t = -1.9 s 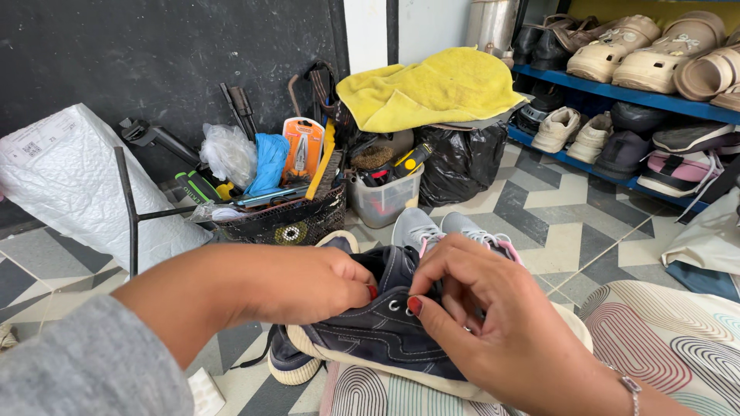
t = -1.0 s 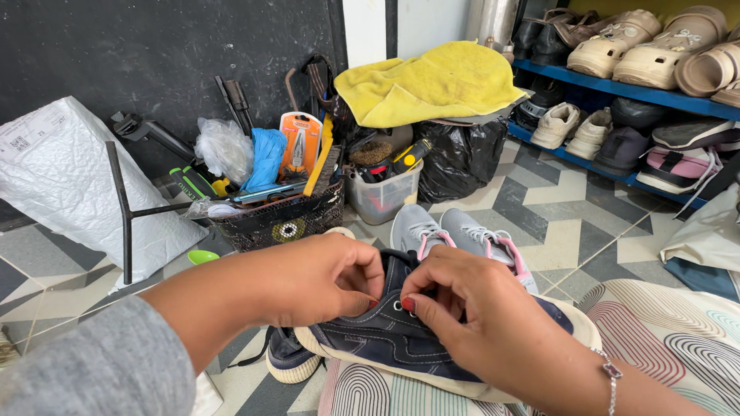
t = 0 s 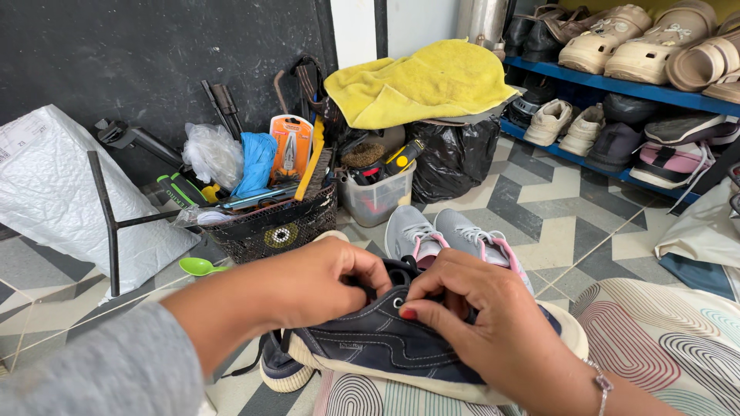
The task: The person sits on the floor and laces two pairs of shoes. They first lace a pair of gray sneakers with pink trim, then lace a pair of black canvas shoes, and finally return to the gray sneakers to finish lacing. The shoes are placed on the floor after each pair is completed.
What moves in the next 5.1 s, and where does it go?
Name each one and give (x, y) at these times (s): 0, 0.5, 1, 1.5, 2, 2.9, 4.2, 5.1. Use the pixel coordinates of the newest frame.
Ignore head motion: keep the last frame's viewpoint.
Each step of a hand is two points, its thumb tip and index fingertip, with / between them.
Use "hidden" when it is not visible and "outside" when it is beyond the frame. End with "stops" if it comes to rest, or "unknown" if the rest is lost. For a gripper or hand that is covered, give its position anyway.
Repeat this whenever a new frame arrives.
black canvas sneaker with cream sole: (407, 341) (404, 341) (406, 343) (409, 339) (406, 344) (414, 348) (411, 324) (422, 274)
left hand: (369, 313)/(389, 311) (367, 310)/(376, 298) (375, 305)/(378, 306) (370, 303)/(387, 292) (350, 289)/(364, 303) (379, 315)/(388, 302) (381, 237)/(370, 263) (377, 213)/(399, 241)
right hand: (409, 315)/(413, 305) (419, 316)/(417, 305) (407, 311)/(409, 307) (436, 286)/(435, 297) (415, 319)/(407, 307) (430, 297)/(426, 296) (479, 379)/(468, 276) (449, 342)/(480, 213)

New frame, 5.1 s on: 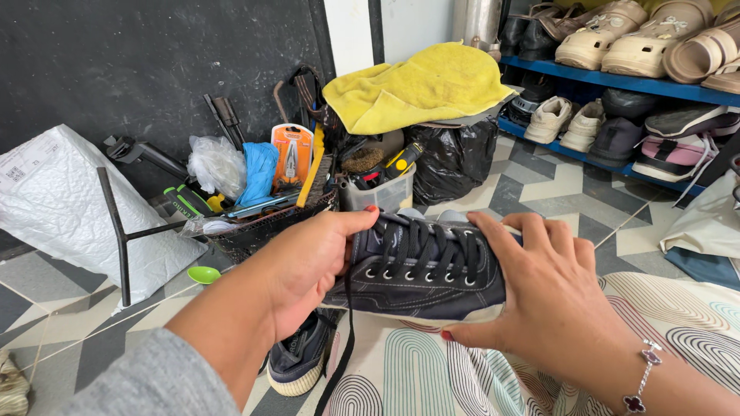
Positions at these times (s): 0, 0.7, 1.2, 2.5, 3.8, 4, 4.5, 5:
black canvas sneaker with cream sole: (422, 272) (418, 287) (407, 286) (402, 291) (409, 292) (411, 290) (418, 287) (412, 292)
left hand: (375, 213)/(399, 240) (391, 280)/(377, 244) (352, 270)/(341, 270) (343, 250)/(344, 244) (356, 284)/(350, 251) (359, 272)/(360, 246) (374, 251)/(359, 223) (340, 228)/(359, 250)
right hand: (452, 338)/(478, 210) (445, 357)/(468, 239) (447, 353)/(469, 241) (449, 351)/(459, 234) (453, 352)/(458, 233) stops

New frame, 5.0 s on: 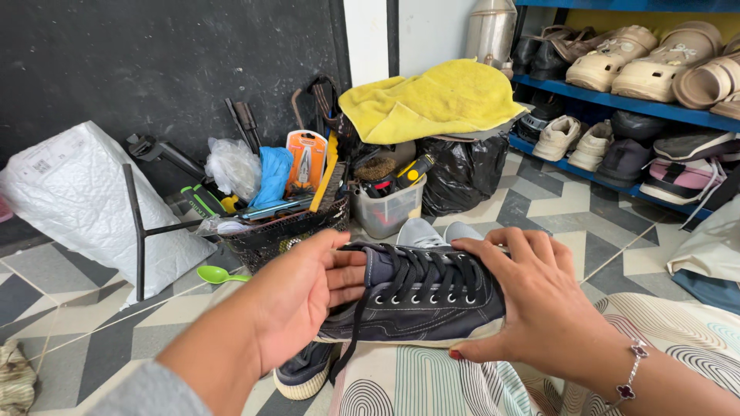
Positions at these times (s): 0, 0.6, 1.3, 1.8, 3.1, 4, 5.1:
black canvas sneaker with cream sole: (416, 296) (426, 253) (403, 126) (406, 169) (561, 229) (611, 256) (606, 246)
black canvas sneaker with cream sole: (305, 365) (305, 365) hidden hidden (439, 216) (553, 241) (542, 234)
gray sneaker with pink trim: (421, 235) (421, 235) (421, 235) (421, 235) (421, 235) (421, 235) (479, 178)
gray sneaker with pink trim: (464, 232) (464, 232) (464, 232) (464, 232) (464, 232) (464, 232) (529, 177)
left hand: (348, 230)/(365, 252) (338, 154)/(426, 207) (262, 141)/(368, 139) (365, 122)/(429, 149) (419, 186)/(409, 199) (548, 232)/(524, 223) (439, 252)/(420, 208)
right hand: (457, 355)/(458, 238) (467, 301)/(445, 197) (430, 164)/(418, 132) (401, 199)/(392, 210) (603, 228)/(606, 230) (644, 261)/(631, 251) (518, 268)/(533, 249)

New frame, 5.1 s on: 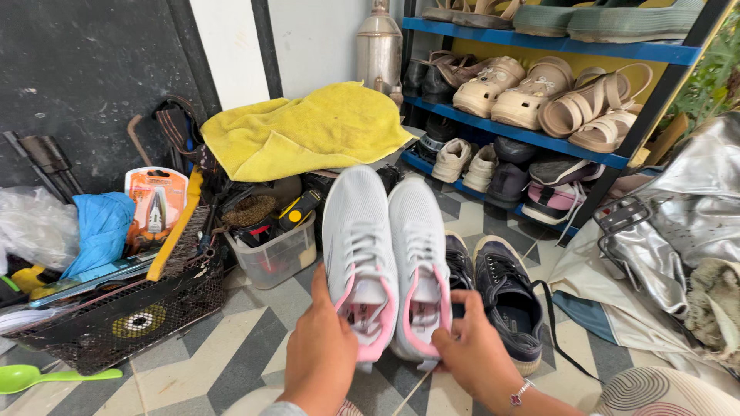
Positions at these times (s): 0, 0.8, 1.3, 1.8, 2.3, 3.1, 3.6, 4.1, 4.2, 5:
gray sneaker with pink trim: (361, 263) (404, 274) outside hidden hidden hidden hidden hidden hidden hidden
gray sneaker with pink trim: (421, 268) (470, 259) hidden hidden hidden hidden hidden hidden hidden hidden
left hand: (340, 324)/(318, 267) (337, 294)/(318, 237) (200, 395)/(259, 372) (189, 391)/(193, 348) outside (213, 387)/outside outside/(218, 413) outside outside outside
right hand: (432, 331)/(448, 302) (463, 318)/(475, 286) (464, 295)/(477, 255) outside outside outside outside/(224, 402) (226, 399)/(219, 401) (230, 380)/(229, 385) outside

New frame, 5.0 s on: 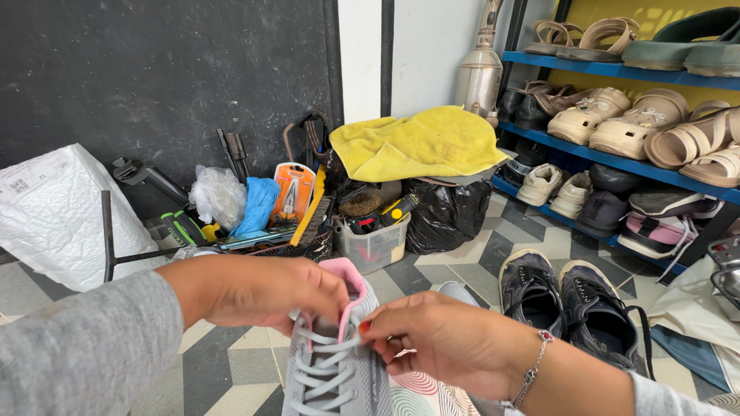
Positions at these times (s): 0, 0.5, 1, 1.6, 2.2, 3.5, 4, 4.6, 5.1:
gray sneaker with pink trim: (335, 358) (352, 356) (365, 347) (370, 342) (369, 344) (414, 276) (407, 291) (462, 321) (462, 321)
gray sneaker with pink trim: (465, 306) (465, 306) (465, 306) (465, 306) (465, 306) (465, 306) (528, 263) (525, 230) (400, 342)
left hand: (339, 326)/(342, 329) (349, 262)/(364, 281) (340, 276)/(346, 283) (330, 271)/(338, 291) (358, 296)/(351, 305) (412, 223)/(405, 228) (405, 250)/(398, 246) (429, 142)/(415, 153) (402, 294)/(381, 252)
right hand: (370, 325)/(369, 343) (379, 308)/(368, 306) (403, 292)/(399, 295) (418, 293)/(403, 293) (404, 293)/(398, 296) (500, 323)/(503, 313) (522, 329)/(531, 313) (537, 259)/(499, 240) (387, 284)/(381, 274)

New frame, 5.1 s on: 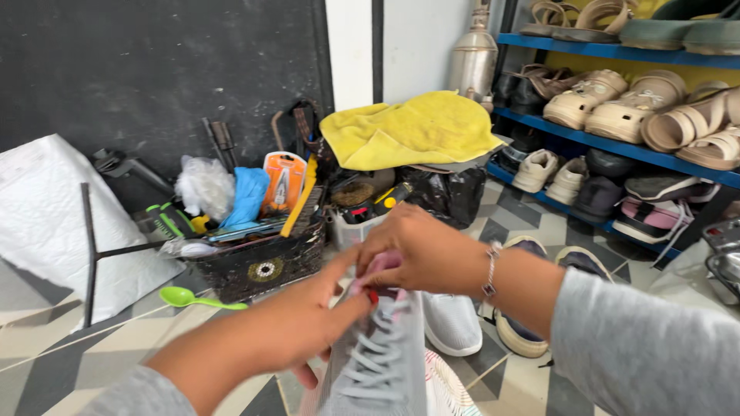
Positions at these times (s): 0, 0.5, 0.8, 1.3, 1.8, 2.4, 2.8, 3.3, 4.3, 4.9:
gray sneaker with pink trim: (376, 352) (362, 363) (372, 363) (371, 359) (385, 357) (387, 346) (385, 343) (385, 346) (394, 344) (402, 340)
left hand: (384, 296)/(363, 250) (350, 279)/(358, 298) (335, 279)/(336, 305) (377, 298)/(365, 290) (397, 274)/(391, 279) (383, 275)/(388, 264) (378, 308)/(384, 291) (386, 312)/(380, 306) (393, 275)/(379, 289) (401, 283)/(383, 289)
right hand: (369, 285)/(363, 274) (412, 294)/(398, 308) (431, 287)/(423, 305) (413, 285)/(390, 292) (408, 279)/(415, 292) (417, 275)/(407, 271) (415, 312)/(409, 300) (423, 300)/(419, 307) (417, 317)/(411, 306) (424, 295)/(420, 292)

